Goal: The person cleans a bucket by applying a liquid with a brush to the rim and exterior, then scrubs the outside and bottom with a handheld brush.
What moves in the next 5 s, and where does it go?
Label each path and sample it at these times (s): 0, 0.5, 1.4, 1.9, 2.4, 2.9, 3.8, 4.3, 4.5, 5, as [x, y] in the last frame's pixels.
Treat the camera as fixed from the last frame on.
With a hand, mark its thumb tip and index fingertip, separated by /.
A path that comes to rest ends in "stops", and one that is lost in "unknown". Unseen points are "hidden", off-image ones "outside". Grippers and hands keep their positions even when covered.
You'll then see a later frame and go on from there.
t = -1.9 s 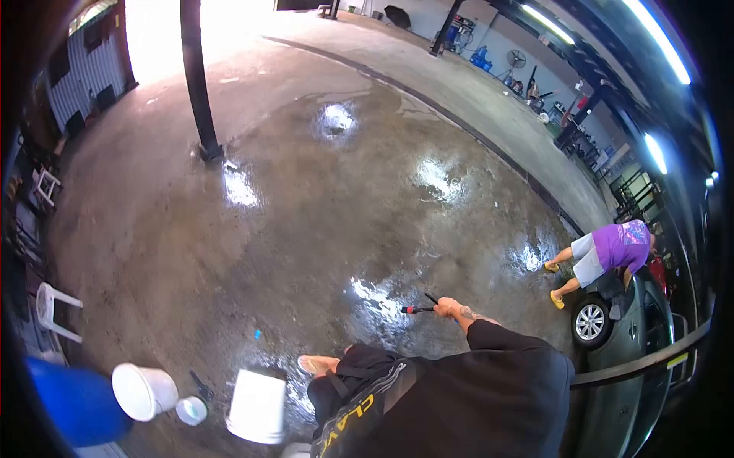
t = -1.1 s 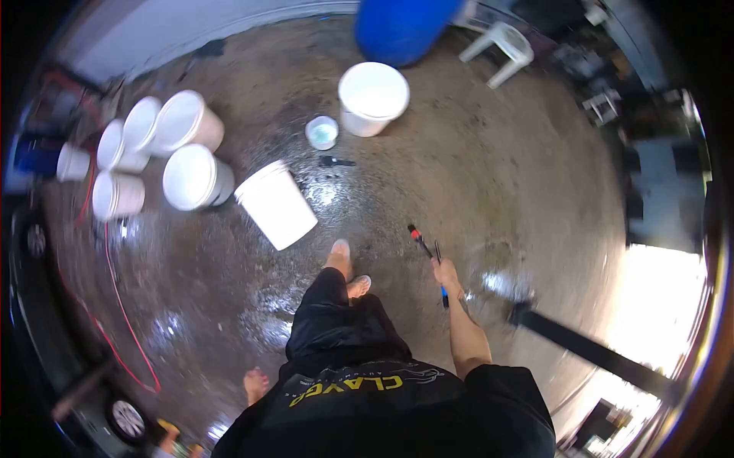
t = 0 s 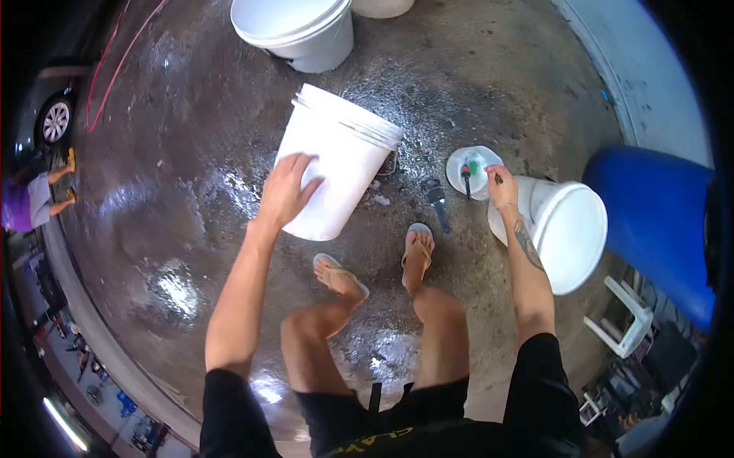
white plastic bucket with wire handle: [334, 164] [344, 154] [373, 149] [374, 147] [378, 149] [389, 154] [394, 152] [343, 160] [341, 163] [352, 159]
black detailing brush with blue collar: [499, 181] [470, 157] [396, 108] [421, 119] [419, 139] [437, 141] [438, 124] [421, 143] [364, 151] [397, 144]
left hand: [319, 183]/[314, 158] [368, 112]/[370, 83] [365, 79]/[369, 72] [399, 77]/[401, 72] [421, 81]/[408, 78] [367, 113]/[357, 83] [361, 110]/[348, 81] [317, 121]/[298, 94] [329, 110]/[317, 88] [354, 97]/[352, 83]
right hand: [491, 169]/[489, 169] [473, 170]/[477, 164] [383, 107]/[383, 98] [413, 111]/[411, 104] [410, 126]/[408, 121] [421, 125]/[417, 123] [425, 112]/[420, 110] [402, 133]/[400, 127] [356, 140]/[351, 129] [386, 123]/[387, 115]

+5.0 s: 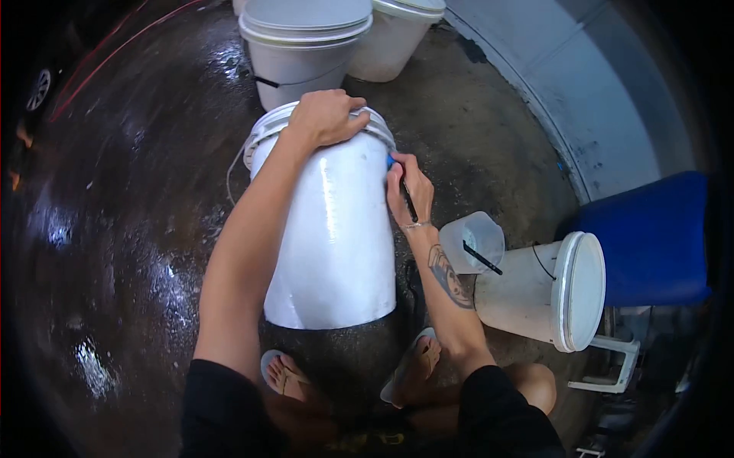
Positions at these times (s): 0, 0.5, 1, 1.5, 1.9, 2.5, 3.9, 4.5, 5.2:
white plastic bucket with wire handle: [328, 218] [340, 220] [330, 221] [320, 220] [321, 221] [341, 232] [351, 241] stops
black detailing brush with blue collar: [404, 189] [415, 201] [438, 211] [418, 165] [422, 178] [456, 182] [412, 143] [431, 152] [394, 121]
left hand: [364, 113]/[359, 103] [394, 118]/[388, 117] [367, 110]/[366, 108] [342, 106]/[344, 103] [343, 107]/[344, 103] [381, 97]/[365, 104] [338, 126]/[340, 122] [325, 127]/[329, 122] [331, 129]/[337, 122]
right hand: [395, 159]/[396, 151] [411, 170]/[408, 159] [431, 184]/[426, 180] [411, 145]/[402, 145] [413, 157]/[406, 155] [452, 168]/[445, 168] [388, 137]/[390, 135] [404, 148]/[405, 142] [371, 136]/[371, 132]

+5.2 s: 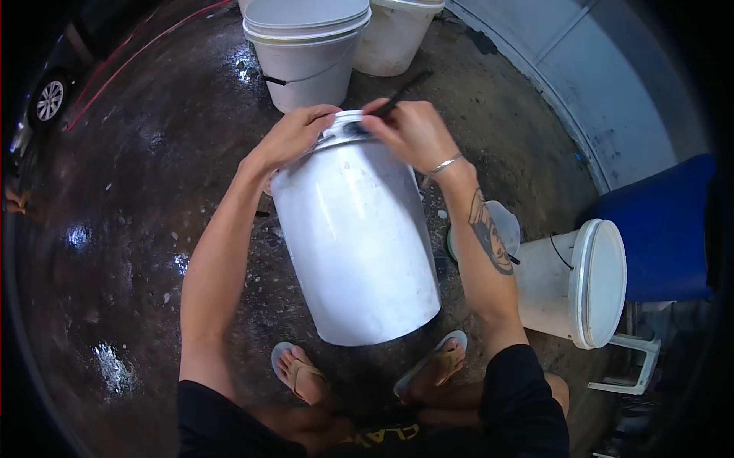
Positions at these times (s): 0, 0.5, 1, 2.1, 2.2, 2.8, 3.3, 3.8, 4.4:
white plastic bucket with wire handle: [357, 231] [346, 235] [337, 238] [236, 278] [233, 281] [228, 288] [260, 290] [284, 246] [279, 235]
black detailing brush with blue collar: [390, 104] [428, 129] [421, 120] [282, 158] [265, 152] [314, 165] [434, 181] [421, 178] [367, 140]
left hand: [331, 117]/[337, 112] [297, 126]/[302, 121] [271, 136]/[278, 131] [140, 200]/[148, 217] [133, 209]/[142, 224] [184, 198]/[157, 182] [278, 214]/[268, 159] [283, 167]/[250, 109] [284, 148]/[251, 106]
right hand: [366, 120]/[369, 117] [405, 131]/[407, 135] [389, 123]/[387, 127] [250, 162]/[251, 161] [237, 165]/[239, 163] [285, 165]/[288, 164] [402, 170]/[399, 162] [367, 164]/[367, 153] [323, 136]/[324, 130]

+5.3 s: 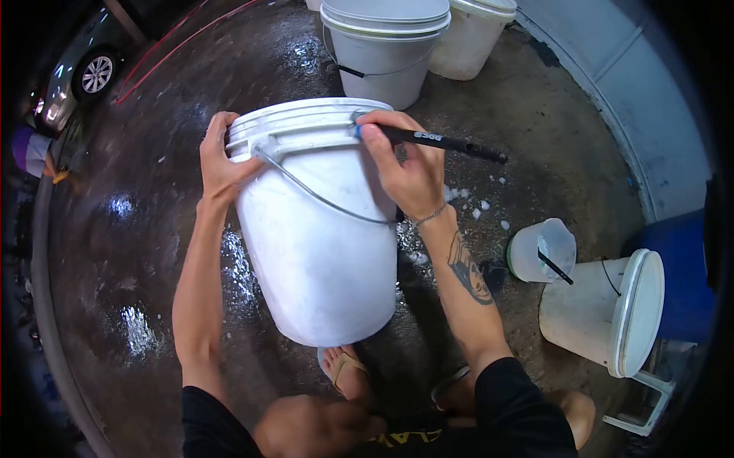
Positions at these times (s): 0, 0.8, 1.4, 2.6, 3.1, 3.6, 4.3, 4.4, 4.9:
white plastic bucket with wire handle: [318, 223] [256, 244] [276, 239] [399, 231] [422, 240] [423, 242] [417, 243] [416, 242] [425, 241]
black detailing brush with blue collar: [424, 139] [318, 134] [396, 181] [549, 226] [485, 186] [470, 190] [467, 198] [452, 200] [490, 186]
left hand: [269, 151]/[240, 122] [231, 109]/[226, 139] [256, 104]/[241, 133] [430, 73]/[407, 97] [440, 113]/[425, 113] [437, 110]/[425, 112] [434, 113]/[430, 108] [437, 114]/[434, 109] [446, 114]/[442, 108]
right hand: [379, 124]/[377, 118] [288, 141]/[289, 138] [361, 170]/[359, 168] [539, 230]/[543, 235] [473, 168]/[474, 157] [455, 161]/[459, 153] [449, 164]/[450, 155] [439, 165]/[440, 155] [460, 159]/[461, 149]

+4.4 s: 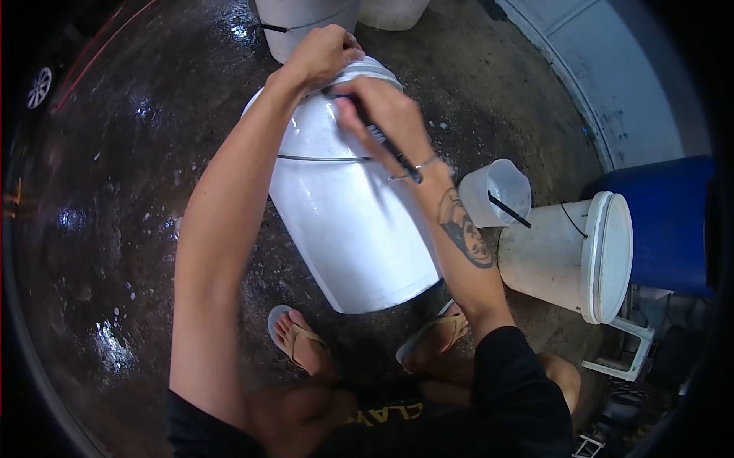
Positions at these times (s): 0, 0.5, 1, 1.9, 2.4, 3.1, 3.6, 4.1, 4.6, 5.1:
white plastic bucket with wire handle: [347, 192] [358, 190] [358, 189] [380, 175] stops
black detailing brush with blue collar: [376, 135] [422, 119] [362, 157] [449, 103] [437, 108] [473, 101] [478, 108] [496, 117] [412, 145] [442, 139]
left hand: [358, 53]/[357, 49] [370, 52]/[366, 48] [383, 56]/[381, 47] [325, 62]/[320, 81] [334, 56]/[328, 74] [335, 58]/[326, 75] [332, 58]/[323, 81] [340, 56]/[324, 75] [376, 48]/[351, 67] [380, 48]/[353, 63]
right hand: [357, 98]/[357, 87] [383, 92]/[385, 82] [347, 110]/[351, 99] [404, 77]/[408, 77] [404, 75]/[409, 77] [431, 73]/[433, 77] [449, 82]/[455, 86] [466, 82]/[461, 89] [406, 116]/[397, 117] [431, 105]/[420, 107]

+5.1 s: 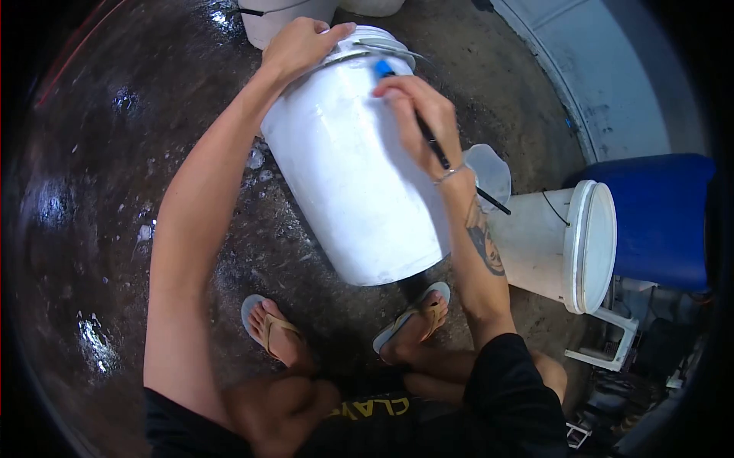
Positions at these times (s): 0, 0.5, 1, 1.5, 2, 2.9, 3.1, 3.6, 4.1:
white plastic bucket with wire handle: [356, 160] [357, 160] [355, 161] [355, 160] [355, 162] [363, 177] [382, 175] [363, 176] [357, 165]
black detailing brush with blue collar: [416, 118] [419, 109] [409, 109] [405, 103] [372, 134] [427, 140] [334, 196] [386, 159] [416, 137]
left hand: [356, 27]/[328, 44] [357, 26]/[327, 42] [355, 30]/[337, 44] [355, 29]/[333, 43] [348, 30]/[333, 42] [389, 34]/[361, 35] [400, 41]/[371, 41] [394, 40]/[364, 39] [304, 57]/[300, 62]
right hand: [406, 84]/[395, 85] [411, 75]/[400, 80] [380, 89]/[370, 95] [378, 79]/[369, 81] [354, 112]/[345, 111] [386, 120]/[380, 114] [329, 156]/[325, 151] [366, 131]/[359, 126] [401, 106]/[391, 107]

